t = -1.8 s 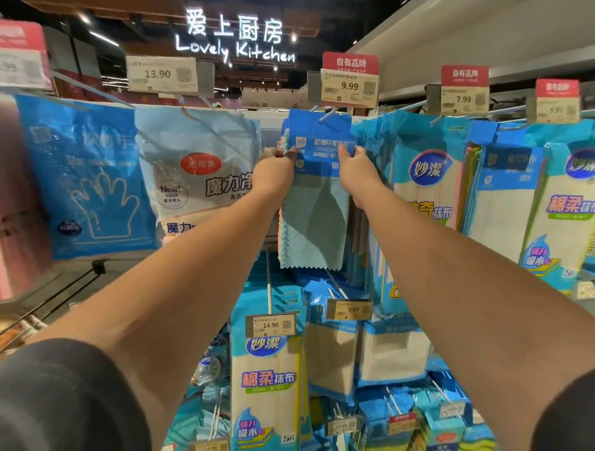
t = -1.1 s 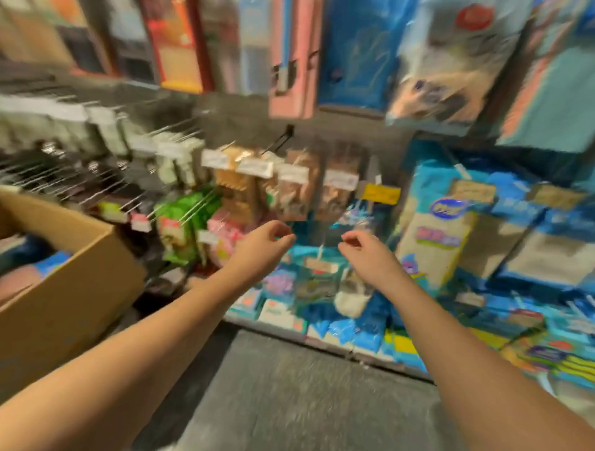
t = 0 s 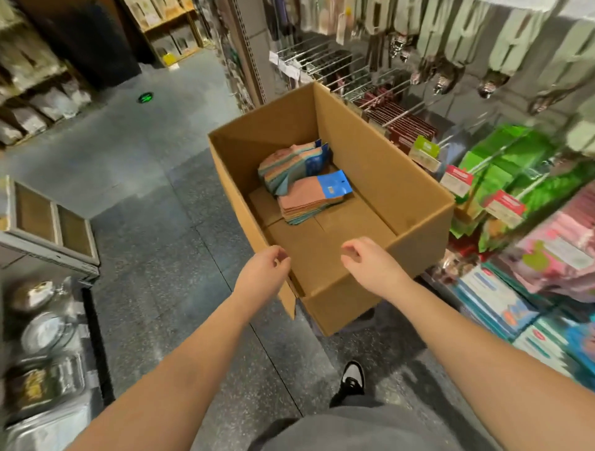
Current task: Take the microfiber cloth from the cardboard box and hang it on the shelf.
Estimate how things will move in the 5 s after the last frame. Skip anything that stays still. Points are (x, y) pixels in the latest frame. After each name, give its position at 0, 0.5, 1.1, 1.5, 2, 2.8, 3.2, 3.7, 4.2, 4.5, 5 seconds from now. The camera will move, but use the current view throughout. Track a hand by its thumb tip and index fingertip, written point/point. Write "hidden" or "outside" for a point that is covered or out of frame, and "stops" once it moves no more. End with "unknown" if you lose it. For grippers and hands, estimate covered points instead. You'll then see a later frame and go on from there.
microfiber cloth pack with blue header: (313, 195) (313, 195) (313, 195) (310, 194) (326, 167) outside hidden hidden hidden hidden hidden
microfiber cloth pack with blue header: (300, 171) (300, 171) (300, 172) (294, 182) (303, 159) (486, 330) hidden hidden hidden hidden hidden
microfiber cloth pack with blue header: (286, 159) (286, 159) (276, 158) (280, 164) (294, 135) (499, 245) hidden hidden hidden hidden hidden
left hand: (288, 255)/(289, 256) (287, 168)/(283, 170) (312, 163)/(305, 141) (303, 165)/(300, 154) (297, 142)/(294, 134) (508, 318)/(535, 272) unknown
right hand: (342, 254)/(341, 244) (329, 205)/(332, 207) (328, 189)/(326, 195) (325, 186)/(325, 192) (329, 169)/(337, 174) outside unknown

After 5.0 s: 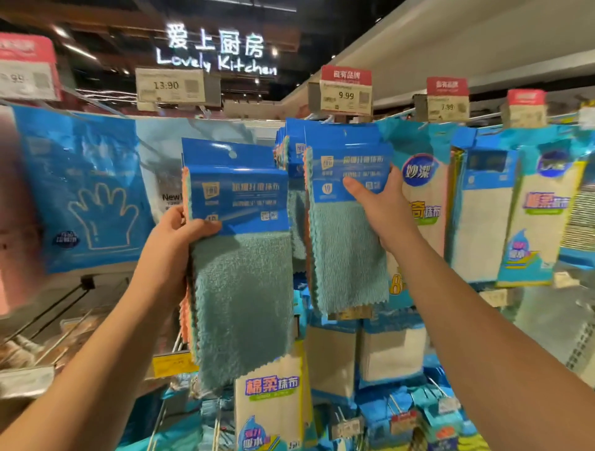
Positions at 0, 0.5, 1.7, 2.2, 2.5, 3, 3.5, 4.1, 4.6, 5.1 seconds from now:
microfiber cloth pack with blue header: (349, 219) (338, 192) (330, 194) (328, 153) (328, 153) (328, 153) hidden hidden hidden hidden
microfiber cloth pack with blue header: (241, 265) (252, 257) (276, 259) (297, 270) (312, 267) (351, 223) (340, 191) (327, 196) (324, 194) (323, 146)
microfiber cloth pack with blue header: (188, 274) hidden hidden (252, 277) (262, 239) (265, 261) (274, 275) (277, 273) (279, 269) (315, 260)
left hand: (223, 226)/(214, 214) (221, 215)/(223, 208) (250, 220)/(252, 212) (282, 238)/(267, 223) (297, 238)/(279, 220) (230, 206)/(239, 208) (230, 203)/(243, 203) (234, 202)/(249, 208) (237, 204)/(251, 208) (283, 201)/(293, 204)
right hand: (344, 178)/(369, 163) (331, 149)/(356, 139) (317, 164)/(344, 156) (325, 218)/(323, 220) (327, 227)/(333, 218) (366, 181)/(368, 177) (350, 147)/(350, 146) (334, 157)/(349, 153) (329, 160)/(353, 152) (332, 210)/(328, 206)

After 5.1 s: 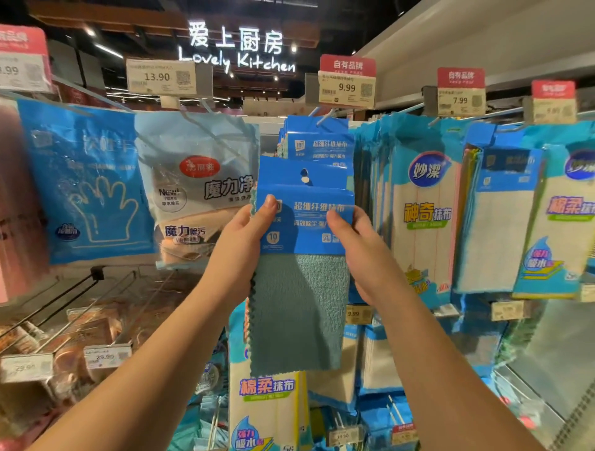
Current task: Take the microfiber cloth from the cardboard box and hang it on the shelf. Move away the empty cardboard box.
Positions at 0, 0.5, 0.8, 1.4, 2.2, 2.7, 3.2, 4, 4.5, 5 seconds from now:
microfiber cloth pack with blue header: (301, 264) (340, 205) (339, 191) (328, 199) (301, 204) hidden hidden hidden hidden hidden
left hand: (273, 200)/(285, 203) (317, 154)/(310, 177) (311, 141)/(307, 162) (300, 161)/(299, 175) (121, 364)/(120, 377) unknown
right hand: (326, 211)/(324, 207) (365, 149)/(361, 146) (358, 132)/(361, 131) (342, 149)/(352, 146) (215, 350)/(228, 331) outside outside outside outside outside

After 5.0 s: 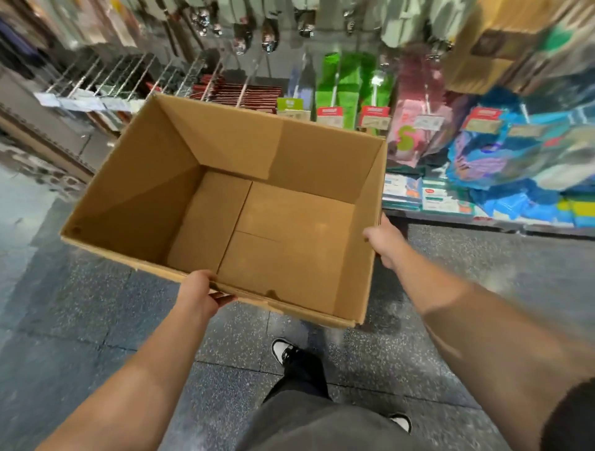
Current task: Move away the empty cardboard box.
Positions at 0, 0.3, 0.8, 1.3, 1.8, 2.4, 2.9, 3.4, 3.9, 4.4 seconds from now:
open cardboard box: (251, 219) (342, 249) outside outside outside outside outside outside outside outside
left hand: (216, 280)/(219, 276) (299, 311)/(306, 311) (547, 388)/(552, 384) outside outside outside outside outside outside outside
right hand: (355, 229)/(362, 209) (473, 284)/(475, 261) outside outside outside outside outside outside outside outside

